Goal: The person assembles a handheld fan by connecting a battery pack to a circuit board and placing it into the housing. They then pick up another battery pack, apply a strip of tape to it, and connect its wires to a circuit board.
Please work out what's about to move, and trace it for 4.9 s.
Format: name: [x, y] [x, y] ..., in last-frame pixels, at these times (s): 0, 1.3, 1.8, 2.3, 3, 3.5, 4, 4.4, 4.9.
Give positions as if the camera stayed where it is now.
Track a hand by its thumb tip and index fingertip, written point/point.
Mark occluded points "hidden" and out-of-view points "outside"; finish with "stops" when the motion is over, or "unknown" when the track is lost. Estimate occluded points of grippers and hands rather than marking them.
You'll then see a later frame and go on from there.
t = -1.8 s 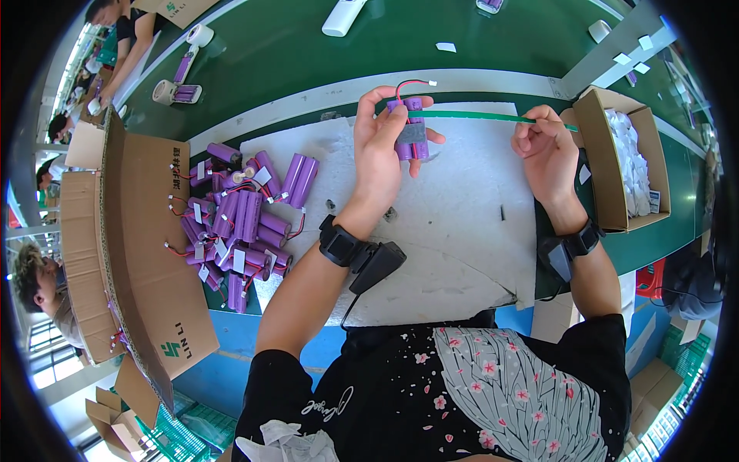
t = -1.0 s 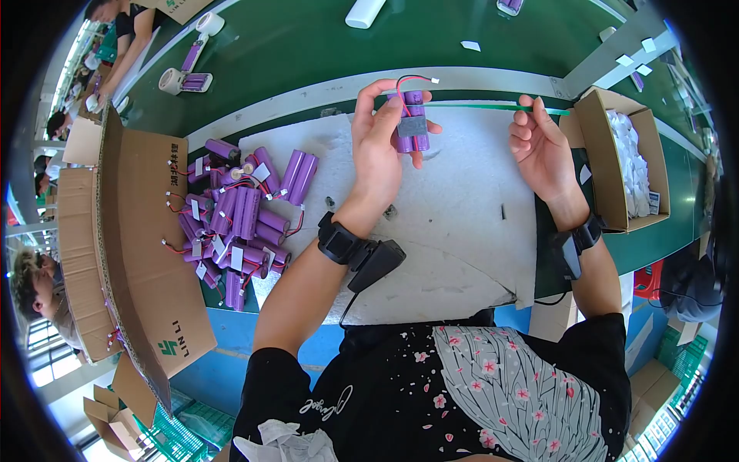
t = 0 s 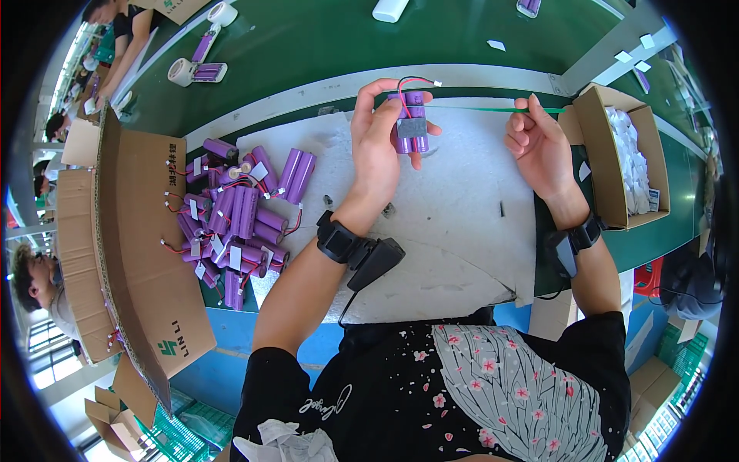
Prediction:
left hand: [393, 99]/[399, 82] [397, 101]/[404, 84] [397, 102]/[403, 84] [399, 113]/[404, 85] [396, 103]/[407, 83] [401, 93]/[408, 90] [403, 97]/[410, 98] [404, 98]/[411, 98] [390, 91]/[397, 92]
right hand: [537, 98]/[517, 105] [532, 99]/[511, 107] [530, 99]/[504, 106] [529, 101]/[507, 110] [527, 101]/[508, 110] [526, 102]/[509, 114] [525, 103]/[509, 116] [528, 102]/[500, 100] [527, 102]/[498, 92]

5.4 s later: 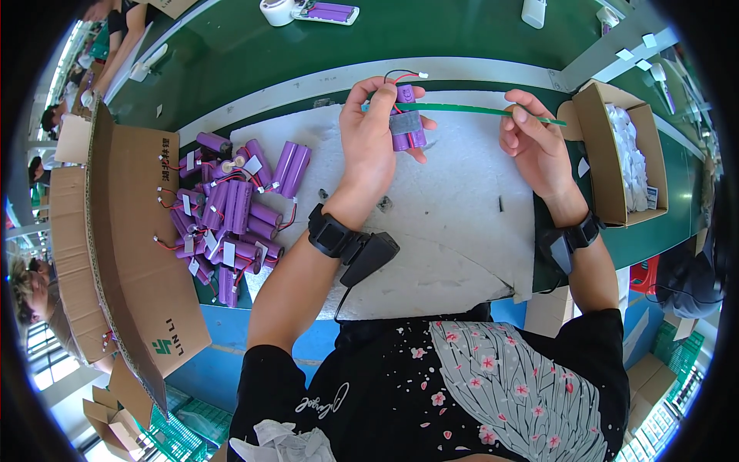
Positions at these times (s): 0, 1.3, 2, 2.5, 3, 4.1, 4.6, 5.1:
right hand: [521, 106]/[501, 94] [523, 100]/[508, 104] [521, 98]/[505, 104] [518, 99]/[505, 107] [525, 97]/[514, 104] [524, 95]/[511, 111] stops

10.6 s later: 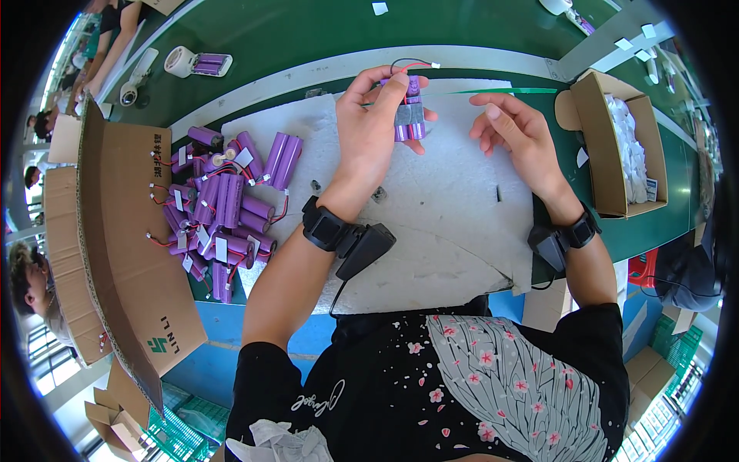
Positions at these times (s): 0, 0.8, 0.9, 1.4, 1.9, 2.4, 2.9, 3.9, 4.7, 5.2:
purple battery pack with wire lead: [408, 110] [413, 112] [413, 112] [416, 114] [418, 116] [419, 118] [408, 114] [415, 96] [384, 85] [449, 98]
long thin green strip: [476, 91] [479, 91] [479, 91] [481, 84] [485, 80] [488, 88] [477, 97] [558, 142] stops
white handheld fan housing: hidden hidden hidden hidden hidden hidden hidden outside [408, 32] [433, 179]
left hand: [401, 71]/[407, 72] [408, 78]/[414, 73] [410, 79]/[415, 73] [414, 82]/[419, 76] [420, 83]/[422, 76] [424, 85]/[427, 77] [404, 79]/[408, 74] [416, 93]/[414, 63] [397, 79]/[389, 59] [447, 115]/[433, 58]
right hand: [491, 106]/[469, 102] [513, 88]/[481, 97] [513, 88]/[482, 97] [516, 88]/[486, 93] [517, 86]/[486, 88] [533, 82]/[501, 77] [525, 89]/[499, 90] outside [455, 67]/[462, 64] [449, 119]/[446, 112]

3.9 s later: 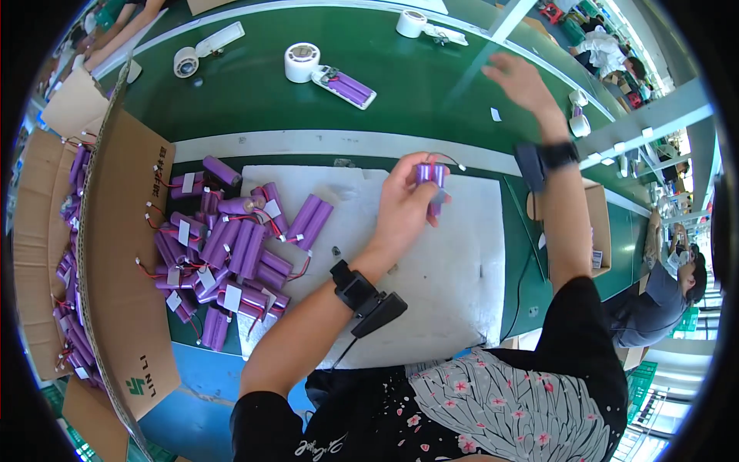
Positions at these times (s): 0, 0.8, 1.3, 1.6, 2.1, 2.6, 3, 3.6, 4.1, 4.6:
purple battery pack with wire lead: [431, 186] [409, 171] [471, 200] [497, 200] [458, 238] [453, 250] [451, 256] [461, 258] stops
white handheld fan housing: [428, 29] [449, 136] [472, 265] [472, 265] [454, 237] [447, 236] [439, 237] stops
small green circuit board: hidden hidden hidden [447, 232] [422, 232] [423, 239] [417, 246] [427, 241] [421, 240] [414, 227]
left hand: [433, 184]/[435, 157] [422, 170]/[419, 150] [466, 212]/[474, 171] [437, 238]/[441, 205] [416, 241]/[422, 229] [417, 247]/[428, 233] [408, 250]/[417, 241] [434, 235]/[425, 238] [421, 231]/[419, 235] [416, 243]/[423, 225]
right hand: [486, 70]/[493, 57] [465, 166]/[470, 165] [469, 216]/[461, 207] [485, 194]/[472, 193] [440, 232]/[451, 222] [438, 249]/[445, 239] [429, 262]/[438, 246] [437, 257]/[441, 245] [434, 246]/[436, 239] [435, 250]/[431, 239]

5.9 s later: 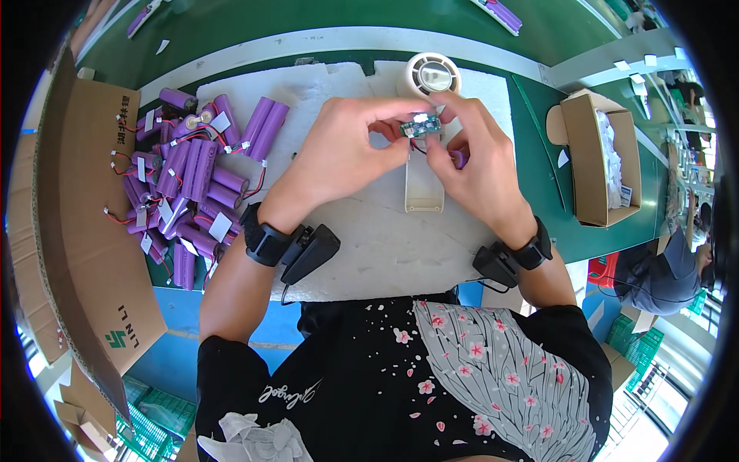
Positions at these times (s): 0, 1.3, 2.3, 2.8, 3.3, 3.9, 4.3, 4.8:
purple battery pack with wire lead: [458, 156] [461, 146] [472, 145] [474, 146] [468, 148] [467, 149] [470, 147] [464, 167]
white handheld fan housing: [426, 136] [427, 136] [424, 136] [424, 137] [424, 138] [423, 138] [425, 137] [411, 119]
small green circuit board: [420, 126] [432, 129] [427, 125] [427, 131] [425, 131] [421, 134] [423, 136] [410, 115]
left hand: [405, 140]/[426, 109] [404, 137]/[419, 117] [408, 144]/[406, 127] [408, 150]/[400, 134] [412, 148]/[417, 111] [409, 144]/[423, 111] [406, 145]/[435, 125] [400, 128]/[418, 105]
right hand: [427, 140]/[433, 116] [430, 138]/[432, 107] [439, 133]/[443, 116] [439, 136]/[439, 119] [434, 136]/[431, 118] [435, 135]/[439, 120] [433, 148]/[446, 141] [452, 151]/[435, 123]

